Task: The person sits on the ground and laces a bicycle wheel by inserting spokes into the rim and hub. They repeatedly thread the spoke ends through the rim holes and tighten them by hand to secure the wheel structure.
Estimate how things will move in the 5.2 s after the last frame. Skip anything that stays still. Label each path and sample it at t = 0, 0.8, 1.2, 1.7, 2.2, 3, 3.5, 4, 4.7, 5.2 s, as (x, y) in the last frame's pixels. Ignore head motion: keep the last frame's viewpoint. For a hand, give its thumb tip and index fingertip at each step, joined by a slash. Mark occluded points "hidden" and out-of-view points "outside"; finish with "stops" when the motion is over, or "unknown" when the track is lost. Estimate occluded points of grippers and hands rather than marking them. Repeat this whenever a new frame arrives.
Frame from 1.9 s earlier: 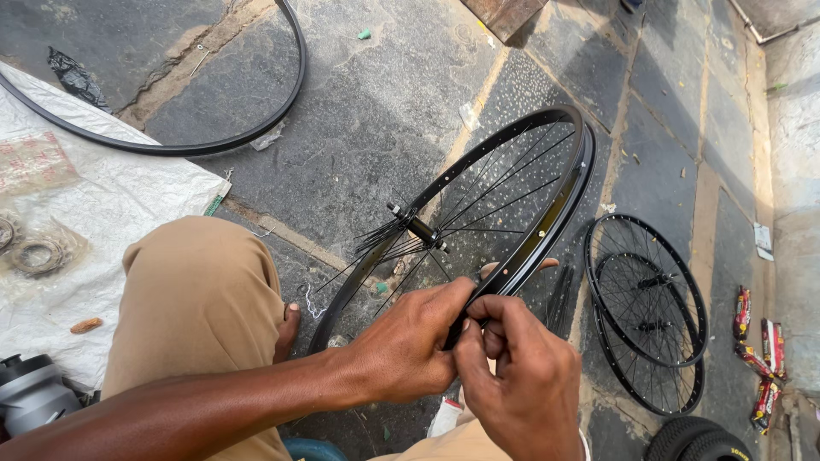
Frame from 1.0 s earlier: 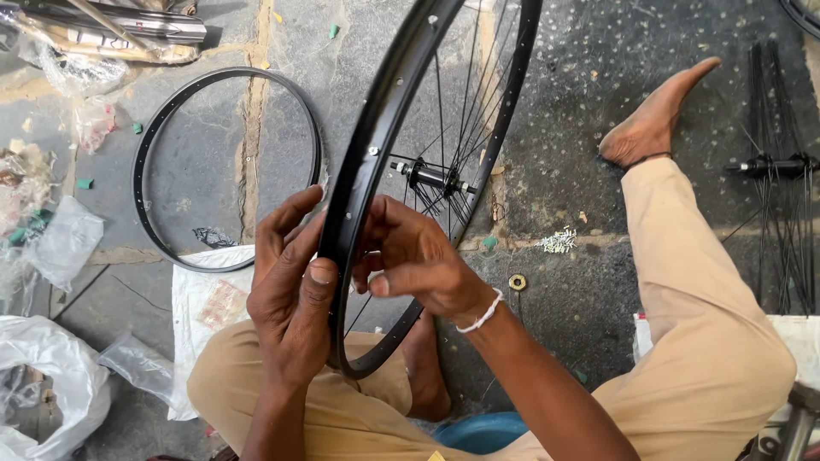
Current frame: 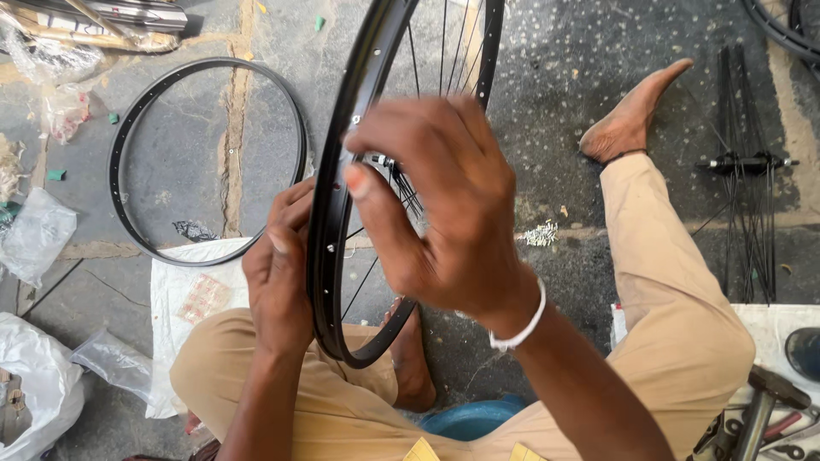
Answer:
black bicycle wheel with hub and spokes: (400, 166) (402, 136) (388, 163) (361, 140) (353, 164) (364, 166) (349, 159) (348, 179) (335, 189) (348, 170)
left hand: (284, 233)/(328, 195) (332, 200)/(344, 187) (341, 177)/(335, 167) (389, 229)/(345, 210) (368, 255)/(342, 248) (386, 263)/(352, 261) (391, 264)/(359, 247) (398, 275)/(375, 221) (393, 253)/(375, 219) (348, 210)/(374, 218)
right hand: (349, 166)/(353, 147) (287, 113)/(315, 113) (273, 102)/(306, 103) (510, 126)/(516, 125) (540, 245)/(549, 243) (546, 219)/(552, 213) (531, 213)/(541, 209) (395, 244)/(392, 234) (364, 243)/(364, 232) (477, 269)/(479, 256)

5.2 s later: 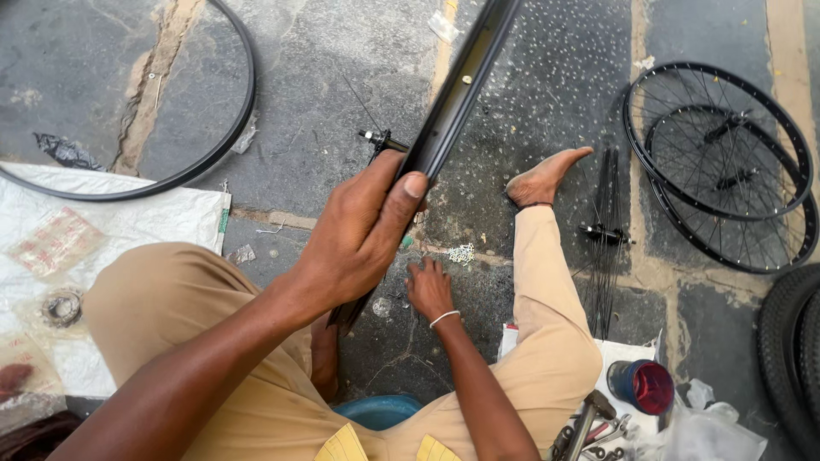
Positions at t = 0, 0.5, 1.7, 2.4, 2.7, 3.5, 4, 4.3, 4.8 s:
black bicycle wheel with hub and spokes: (423, 143) (431, 148) (434, 172) (438, 170) (434, 170) (441, 175) stops
left hand: (421, 178)/(419, 194) (377, 177)/(384, 198) (317, 195)/(314, 205) (307, 188)/(310, 215) (302, 189)/(305, 215) (308, 226)/(327, 201) (322, 221)/(341, 199) (319, 226)/(337, 198) (325, 225)/(344, 197)
right hand: (406, 277)/(410, 266) (425, 204)/(419, 207) (359, 213)/(359, 219) (352, 215)/(362, 226) (351, 213)/(360, 224) (358, 214)/(359, 228) (361, 211)/(359, 228) (366, 202)/(355, 226) (371, 198)/(357, 224)

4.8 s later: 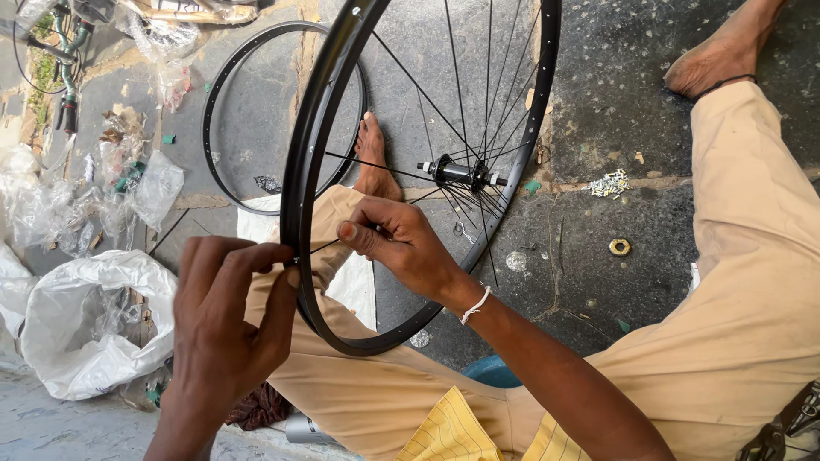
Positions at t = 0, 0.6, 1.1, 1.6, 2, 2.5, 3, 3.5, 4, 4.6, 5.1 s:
black bicycle wheel with hub and spokes: (433, 164) (428, 157) (429, 154) (428, 154) (426, 158) (411, 154) (400, 123) (393, 126) (404, 130) (388, 150) (338, 149)
left hand: (289, 275)/(287, 247) (285, 275)/(283, 249) (286, 272)/(281, 250) (283, 272)/(282, 247) (289, 270)/(284, 250) (316, 318)/(281, 269) (414, 265)/(395, 218) (397, 261)/(365, 210) (406, 273)/(371, 223) (391, 274)/(374, 210) (367, 263)/(327, 239)
right hand: (342, 227)/(358, 248) (340, 227)/(347, 247) (339, 228)/(353, 248) (339, 227)/(350, 245) (341, 230)/(351, 248) (399, 213)/(405, 206) (425, 199)/(435, 189) (415, 160)/(404, 178) (452, 159)/(461, 169) (449, 193)/(442, 182) (583, 176)/(592, 167)

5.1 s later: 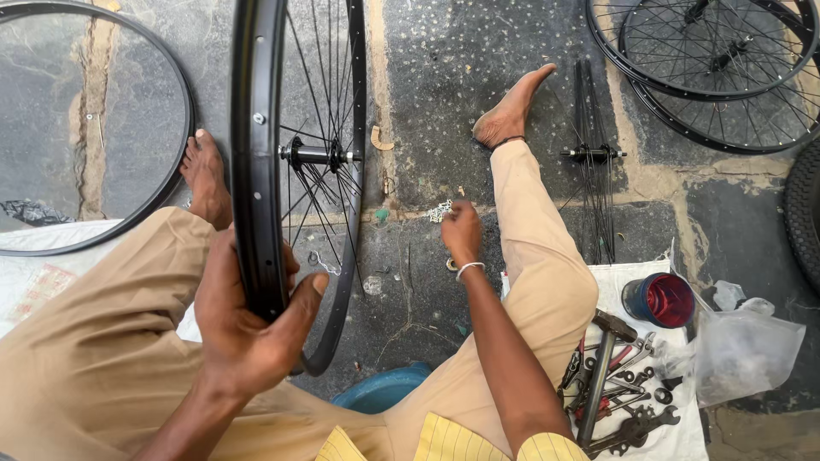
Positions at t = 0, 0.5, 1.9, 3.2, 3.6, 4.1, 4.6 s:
black bicycle wheel with hub and spokes: (305, 154) (327, 152) (264, 186) (359, 155) (351, 163) (351, 157) (363, 155)
left hand: (323, 271)/(282, 244) (365, 286)/(326, 255) (364, 277)/(349, 242) (228, 265)/(236, 213) (221, 262)/(230, 214) (224, 265)/(229, 218) (228, 259)/(219, 215)
right hand: (447, 211)/(452, 204) (455, 219)/(461, 219) (316, 261)/(310, 247) (268, 276)/(238, 245) (245, 251)/(231, 263) (260, 250)/(220, 255) (261, 269)/(231, 243)

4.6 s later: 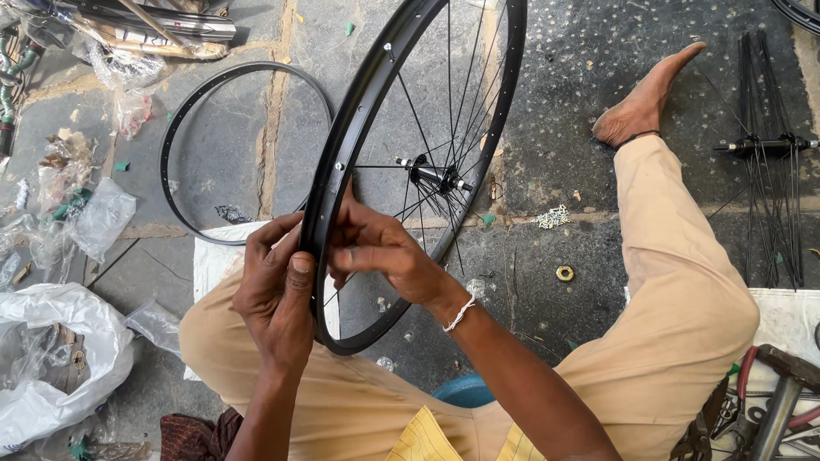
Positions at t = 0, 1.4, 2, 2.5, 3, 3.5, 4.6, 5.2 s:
black bicycle wheel with hub and spokes: (420, 169) (405, 172) (362, 175) (359, 154) (360, 152) (353, 153) (345, 185) (389, 184)
left hand: (308, 256)/(305, 222) (419, 203)/(413, 207) (294, 80)/(330, 91) (391, 259)/(356, 240) (387, 240)/(352, 238) (397, 241)/(367, 216) (418, 239)/(391, 229) (320, 249)/(348, 259)
right hand: (334, 266)/(316, 244) (325, 96)/(325, 80) (335, 97)/(334, 77) (481, 94)/(489, 99) (559, 220)/(563, 212) (545, 182)/(544, 187) (389, 226)/(388, 215) (360, 232)/(356, 238)

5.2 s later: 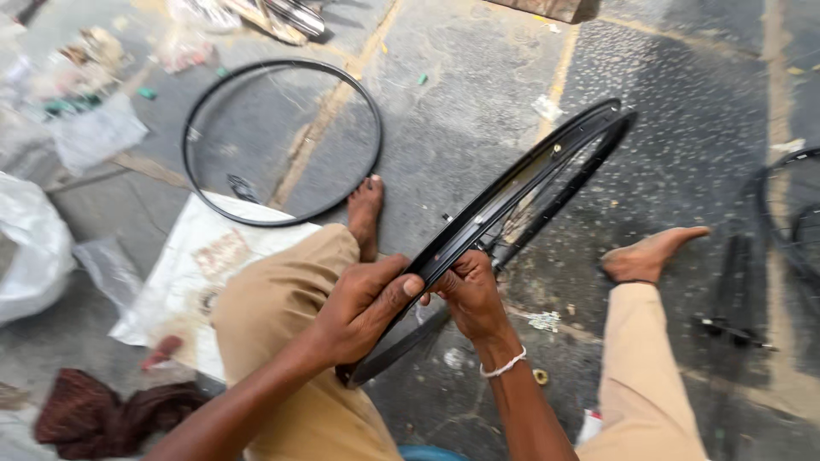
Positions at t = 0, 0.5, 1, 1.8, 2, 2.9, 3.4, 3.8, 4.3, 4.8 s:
black bicycle wheel with hub and spokes: (487, 237) (507, 230) (506, 230) (508, 230) (510, 232) (511, 230) (507, 234) (510, 232) stops
left hand: (416, 277)/(422, 291) (395, 259)/(383, 278) (371, 242)/(370, 261) (369, 285)/(390, 259) (374, 283)/(395, 262) (378, 281)/(391, 257) (371, 287)/(381, 264) (375, 281)/(390, 261) (377, 279)/(391, 256) (390, 254)/(387, 233)

